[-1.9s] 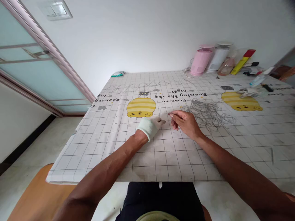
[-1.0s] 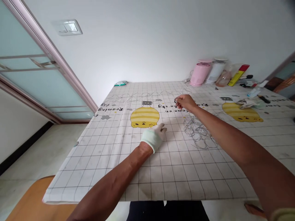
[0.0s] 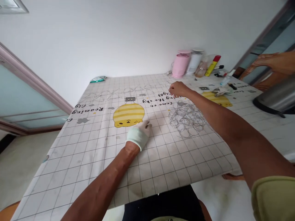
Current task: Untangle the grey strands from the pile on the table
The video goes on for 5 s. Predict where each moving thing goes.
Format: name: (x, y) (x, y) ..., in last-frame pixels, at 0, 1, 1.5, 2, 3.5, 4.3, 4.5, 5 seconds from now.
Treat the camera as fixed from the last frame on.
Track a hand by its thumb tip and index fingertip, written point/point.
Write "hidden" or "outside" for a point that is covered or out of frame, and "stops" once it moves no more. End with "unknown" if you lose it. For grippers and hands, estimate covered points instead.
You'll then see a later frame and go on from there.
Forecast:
thin grey strand: hidden hidden hidden (189, 125) (165, 126) (166, 133) (167, 133) (173, 128)
left hand: (149, 125)/(150, 124) (148, 125)/(149, 126) (148, 125)/(148, 126) (149, 125)/(150, 126) (158, 126)/(162, 128) (152, 119)/(154, 118) (153, 121)/(156, 121) (149, 118)/(150, 116)
right hand: (168, 92)/(170, 94) (177, 116)/(177, 118) (191, 143)/(191, 149) (192, 123)/(193, 123) (170, 118)/(166, 118) (163, 123)/(157, 121) (163, 124)/(158, 122) (189, 104)/(175, 107)

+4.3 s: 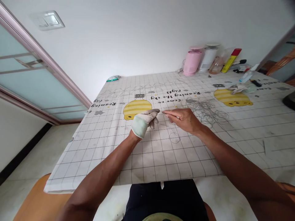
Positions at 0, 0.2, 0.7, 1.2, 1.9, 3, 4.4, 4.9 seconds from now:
thin grey strand: (170, 126) (170, 126) (176, 121) (171, 125) (167, 125) (166, 125) (170, 124) (166, 125)
left hand: (157, 112)/(159, 112) (158, 114)/(161, 115) (153, 110)/(156, 109) (155, 112)/(157, 111) (158, 117)/(160, 112) (153, 109)/(155, 111) (149, 105)/(148, 110) (151, 107)/(153, 109)
right hand: (167, 116)/(161, 114) (167, 117)/(162, 115) (192, 96)/(179, 101) (164, 111)/(163, 114) (159, 108)/(160, 113) (167, 113)/(160, 113) (169, 103)/(168, 109) (161, 114)/(159, 113)

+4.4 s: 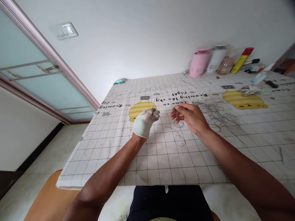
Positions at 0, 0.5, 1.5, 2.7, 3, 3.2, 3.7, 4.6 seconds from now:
thin grey strand: (175, 126) (171, 127) (173, 126) (175, 130) (175, 130) (176, 130) (174, 129) (167, 121)
left hand: (154, 107)/(152, 113) (155, 110)/(157, 111) (158, 115)/(157, 102) (160, 123)/(164, 119) (160, 123)/(164, 121) (161, 124)/(164, 123) (160, 124)/(163, 121) (157, 110)/(159, 114)
right hand: (174, 106)/(173, 112) (166, 117)/(164, 115) (172, 108)/(167, 110) (170, 111)/(169, 118) (171, 111)/(171, 118) (170, 111)/(170, 118) (169, 112)/(168, 117) (168, 116)/(166, 121)

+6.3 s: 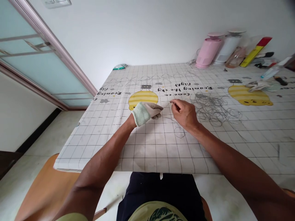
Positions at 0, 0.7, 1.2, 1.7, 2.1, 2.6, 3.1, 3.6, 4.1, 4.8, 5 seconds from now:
thin grey strand: (170, 112) (168, 113) (170, 112) (171, 112) (177, 115) (173, 118) (172, 118) (173, 118) (178, 114) (182, 86) (180, 84)
right hand: (174, 104)/(170, 104) (170, 108)/(166, 111) (172, 106)/(169, 108) (174, 105)/(171, 106) (180, 99)/(177, 99) (169, 106)/(169, 111) (169, 104)/(169, 109) (170, 104)/(171, 108) (178, 98)/(177, 101) (183, 78)/(185, 78) (179, 78)/(181, 78)

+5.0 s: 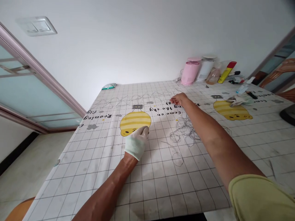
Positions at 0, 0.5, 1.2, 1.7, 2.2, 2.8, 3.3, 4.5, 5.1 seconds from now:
thin grey strand: (175, 152) (175, 152) (177, 155) (172, 152) (176, 141) (165, 139) (166, 139) (174, 134) (166, 137)
left hand: (147, 129)/(150, 132) (145, 128)/(148, 133) (146, 129)/(149, 135) (166, 142)/(167, 146) (160, 135)/(162, 133) (156, 131)/(158, 128) (158, 132)/(159, 130) (159, 135)/(159, 125) (160, 139)/(164, 131)

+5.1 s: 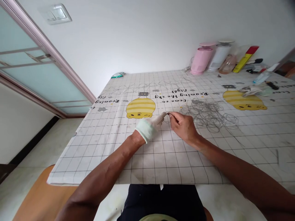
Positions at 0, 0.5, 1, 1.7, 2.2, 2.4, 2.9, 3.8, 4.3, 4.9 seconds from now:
thin grey strand: (167, 117) (169, 115) (167, 116) (165, 115) (163, 116) (163, 115) (160, 115) (163, 120) (162, 120) (164, 117)
left hand: (162, 121)/(166, 115) (163, 113)/(159, 110) (163, 118)/(164, 123) (156, 113)/(158, 116) (157, 112)/(146, 115) (158, 112)/(150, 116) (155, 112)/(156, 116) (159, 119)/(161, 122) (159, 119)/(159, 122) (158, 116)/(161, 119)
right hand: (171, 116)/(167, 119) (172, 113)/(169, 116) (170, 114)/(168, 116) (171, 112)/(169, 115) (169, 113)/(169, 117) (168, 113)/(168, 117) (168, 115)/(169, 111) (171, 118)/(162, 116) (173, 119)/(164, 121) (173, 117)/(170, 113)

